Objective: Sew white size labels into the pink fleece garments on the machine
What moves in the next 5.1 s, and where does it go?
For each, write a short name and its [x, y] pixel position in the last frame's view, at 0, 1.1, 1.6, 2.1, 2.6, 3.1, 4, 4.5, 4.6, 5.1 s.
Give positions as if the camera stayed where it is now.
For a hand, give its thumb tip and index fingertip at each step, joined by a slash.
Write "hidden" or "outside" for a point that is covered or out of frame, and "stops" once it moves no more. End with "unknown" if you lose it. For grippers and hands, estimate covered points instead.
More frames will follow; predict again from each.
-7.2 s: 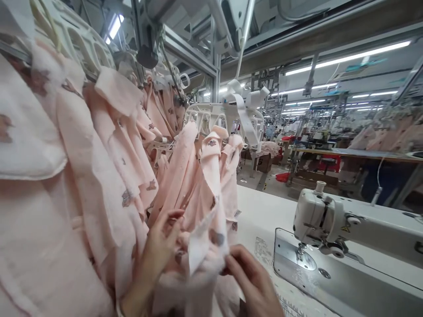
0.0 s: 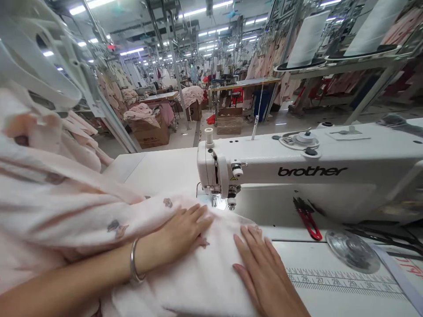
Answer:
pink fleece garment: [152, 242] [131, 216] [131, 216] [131, 216] [131, 216] [131, 216] [147, 219] stops
white XL size label: hidden hidden [101, 107] [204, 236] [212, 232] [213, 230] [209, 213] [203, 210] [209, 209] [215, 218]
left hand: [206, 245]/[213, 225] [171, 161]/[174, 151] [111, 106]/[116, 104] [199, 243]/[200, 261] [213, 226]/[209, 229] [213, 224]/[209, 230] [207, 212]/[204, 216] [200, 207]/[202, 208] [203, 207]/[203, 210] [214, 215]/[211, 221]

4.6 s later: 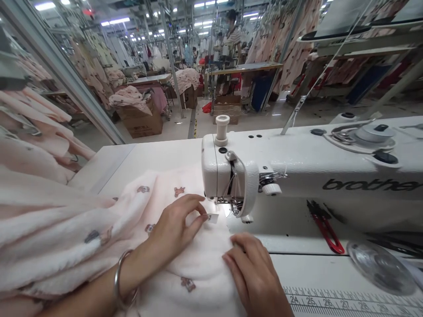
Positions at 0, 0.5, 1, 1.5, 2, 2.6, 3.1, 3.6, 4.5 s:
pink fleece garment: [135, 233] [137, 232] [137, 232] [136, 234] [135, 234] [134, 232] [131, 238] [122, 253] [122, 253]
white XL size label: [212, 217] [218, 225] [218, 226] [216, 226] [216, 226] [216, 225] [219, 226] [242, 270] [246, 289]
left hand: [205, 215]/[205, 218] [218, 222]/[213, 228] [216, 223]/[211, 228] [205, 230]/[212, 218] [207, 258]/[219, 233] [207, 254]/[221, 233] [219, 225]/[214, 224] [241, 264]/[231, 265] [246, 279]/[233, 284]
right hand: [233, 257]/[229, 260] [231, 255]/[226, 230] [229, 256]/[226, 231] [229, 255]/[225, 231] [229, 254]/[224, 231] [229, 254]/[224, 230] [233, 254]/[227, 232] [254, 270]/[249, 284] [264, 289]/[257, 306]

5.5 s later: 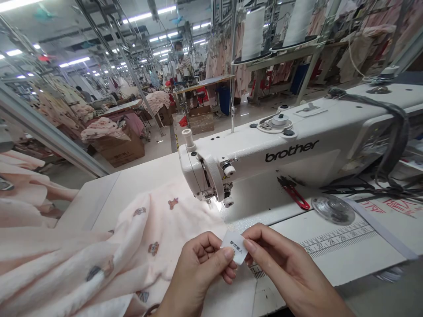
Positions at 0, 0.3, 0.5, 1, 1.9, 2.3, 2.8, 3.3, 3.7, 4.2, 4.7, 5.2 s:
white XL size label: [235, 247] [236, 246] [235, 245] [234, 248] [235, 246] [236, 249] [237, 249] [236, 247] [204, 224] [205, 222] [220, 231] [226, 238]
red thread snips: [294, 193] [294, 193] [294, 193] [294, 193] [294, 193] [294, 193] [294, 193] [294, 193] [294, 193] [285, 183] [248, 251] [242, 248]
left hand: [240, 246]/[226, 258] [238, 247]/[237, 257] [240, 249]/[235, 255] [240, 249]/[232, 258] [234, 242]/[230, 252] [239, 247]/[229, 257] [235, 245]/[231, 256] [235, 247]/[227, 253] [200, 226]/[198, 237] [203, 224]/[200, 236] [220, 233]/[215, 241] [229, 240]/[223, 248]
right hand: [244, 240]/[244, 256] [245, 236]/[246, 253] [244, 236]/[245, 253] [242, 240]/[243, 252] [241, 236]/[246, 250] [245, 234]/[249, 251] [242, 244]/[248, 255] [241, 239]/[244, 248] [279, 202]/[278, 195] [289, 193]/[286, 197] [246, 253]/[251, 270] [240, 249]/[252, 270]

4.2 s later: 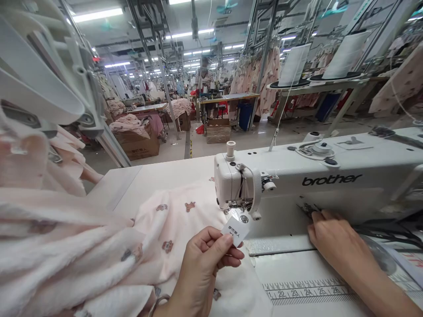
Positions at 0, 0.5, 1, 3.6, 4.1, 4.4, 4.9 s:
white XL size label: [235, 232] [246, 244] [253, 253] hidden hidden hidden [322, 290]
red thread snips: [311, 211] [276, 272] [268, 268] [302, 240] stops
white label strip: hidden hidden hidden hidden hidden outside [338, 289]
left hand: [236, 233]/[227, 244] [249, 246]/[239, 253] [258, 256]/[247, 263] unknown
right hand: [315, 223]/[311, 227] [276, 273]/[276, 293] [268, 268]/[277, 294] outside outside outside outside/[371, 309]

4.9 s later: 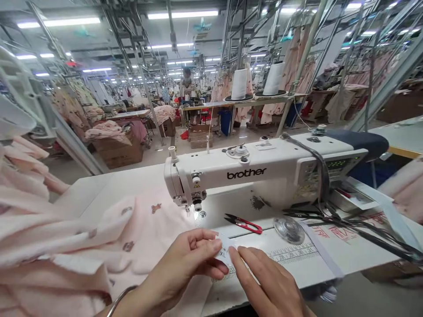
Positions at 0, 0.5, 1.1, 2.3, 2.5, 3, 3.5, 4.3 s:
pink fleece garment: [112, 248] [112, 248] [112, 248] [112, 248] [111, 244] [115, 240] stops
white XL size label: [222, 250] [243, 256] [205, 249] [181, 252] [180, 223] [189, 225] stops
white label strip: [229, 247] [329, 212] [353, 190] hidden hidden hidden hidden hidden
left hand: [225, 242]/[225, 244] [255, 251]/[243, 241] [211, 244]/[204, 225] [179, 244]/[175, 251] [178, 220]/[175, 226] [186, 220]/[183, 226] stops
right hand: [252, 280]/[234, 252] [340, 221]/[333, 213] [335, 188]/[342, 195] [186, 246]/[191, 257] [199, 242]/[197, 238] [198, 237]/[196, 225] stops

